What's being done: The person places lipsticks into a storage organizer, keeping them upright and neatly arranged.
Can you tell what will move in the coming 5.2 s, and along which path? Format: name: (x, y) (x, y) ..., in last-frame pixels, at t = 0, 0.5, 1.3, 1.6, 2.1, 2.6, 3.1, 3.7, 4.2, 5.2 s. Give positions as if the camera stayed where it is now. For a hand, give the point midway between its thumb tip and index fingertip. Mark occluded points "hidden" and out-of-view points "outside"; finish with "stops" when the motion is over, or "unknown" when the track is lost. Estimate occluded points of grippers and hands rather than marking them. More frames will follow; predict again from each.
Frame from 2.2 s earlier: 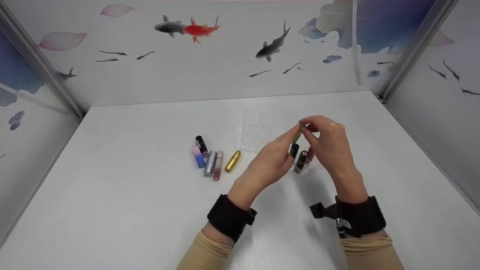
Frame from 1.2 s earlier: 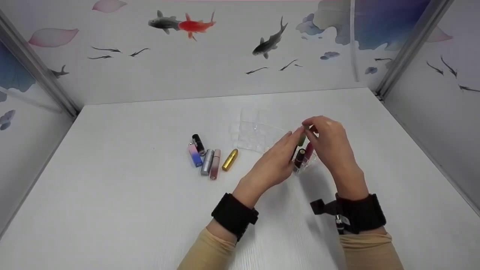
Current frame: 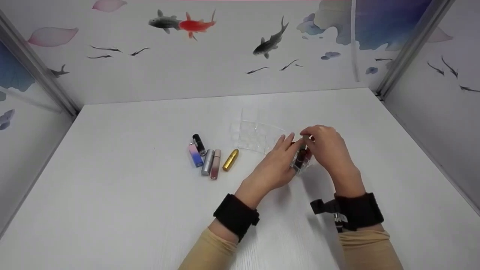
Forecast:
gold bullet-shaped lipstick: (230, 160) (230, 160) (230, 160) (230, 160) (233, 154) (237, 156) (242, 149) (260, 130) (276, 134) (281, 146)
left hand: (299, 154) (294, 152) (243, 145) (237, 150) (237, 157) (239, 159) (245, 152) (264, 133) (277, 139) (283, 156)
right hand: (305, 138) (305, 136) (261, 147) (250, 153) (243, 153) (243, 158) (252, 147) (270, 126) (284, 129) (285, 140)

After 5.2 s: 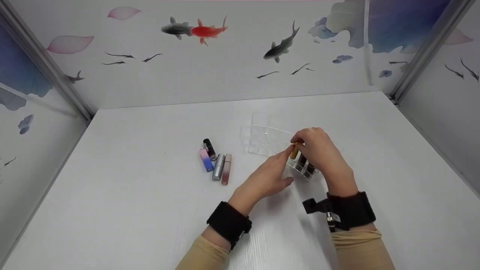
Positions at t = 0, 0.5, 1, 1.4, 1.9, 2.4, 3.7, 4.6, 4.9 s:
right hand: (297, 145) (296, 148) (296, 149) (295, 148) (296, 148) (296, 148) (293, 146) (254, 155) (247, 160)

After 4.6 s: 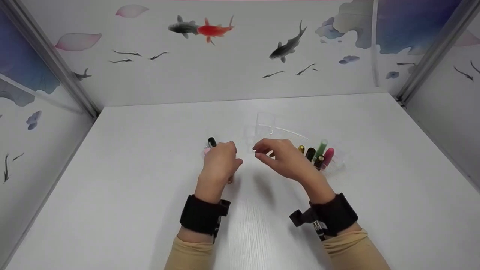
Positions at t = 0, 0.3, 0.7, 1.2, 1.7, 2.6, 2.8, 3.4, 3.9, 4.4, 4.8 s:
dusty pink lipstick tube: (230, 178) (230, 178) (230, 178) (244, 165) (248, 164) (269, 140) (276, 136) (290, 139) (291, 143) (290, 147) (289, 148)
left hand: (241, 159) (233, 163) (232, 164) (242, 165) (247, 169) (272, 140) (279, 136) (289, 145) (290, 153) (288, 156) (289, 158)
right hand: (259, 155) (252, 159) (245, 168) (247, 164) (253, 162) (272, 135) (279, 132) (292, 132) (292, 135) stops

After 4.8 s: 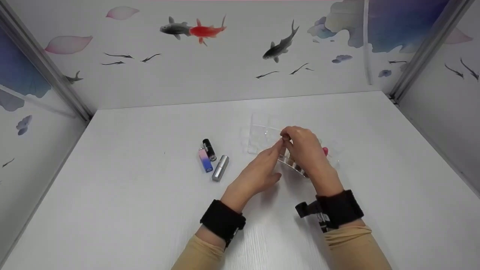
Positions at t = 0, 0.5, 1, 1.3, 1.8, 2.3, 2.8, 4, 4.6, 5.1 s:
silver lipstick: (221, 168) (221, 168) (221, 168) (221, 168) (221, 168) (221, 168) (221, 168) (248, 155) (264, 140) (270, 142)
right hand: (286, 139) (287, 138) (287, 137) (286, 137) (283, 133) (266, 140) (248, 158) (253, 148) (270, 131) (274, 133)

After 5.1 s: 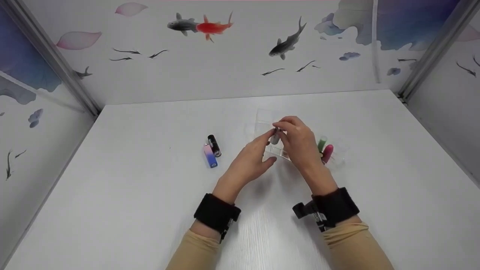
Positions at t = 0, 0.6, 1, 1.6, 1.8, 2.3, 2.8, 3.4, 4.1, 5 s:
right hand: (279, 129) (280, 132) (280, 133) (281, 134) (282, 135) (283, 136) (281, 136) (281, 135) (255, 145) (219, 166)

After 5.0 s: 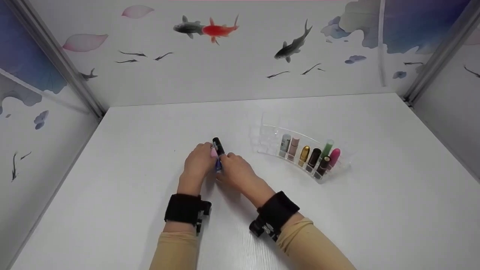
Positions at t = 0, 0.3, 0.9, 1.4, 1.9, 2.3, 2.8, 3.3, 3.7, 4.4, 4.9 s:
pink and blue gradient lipstick: (216, 158) (217, 159) (217, 155) (229, 142) (253, 138) (265, 134) (272, 137) (274, 139) (275, 142) stops
left hand: (217, 153) (221, 153) (220, 148) (234, 135) (257, 131) (265, 135) (274, 147) (276, 151) (277, 153) stops
right hand: (225, 169) (226, 168) (227, 165) (235, 142) (257, 129) (267, 127) (273, 130) (276, 132) stops

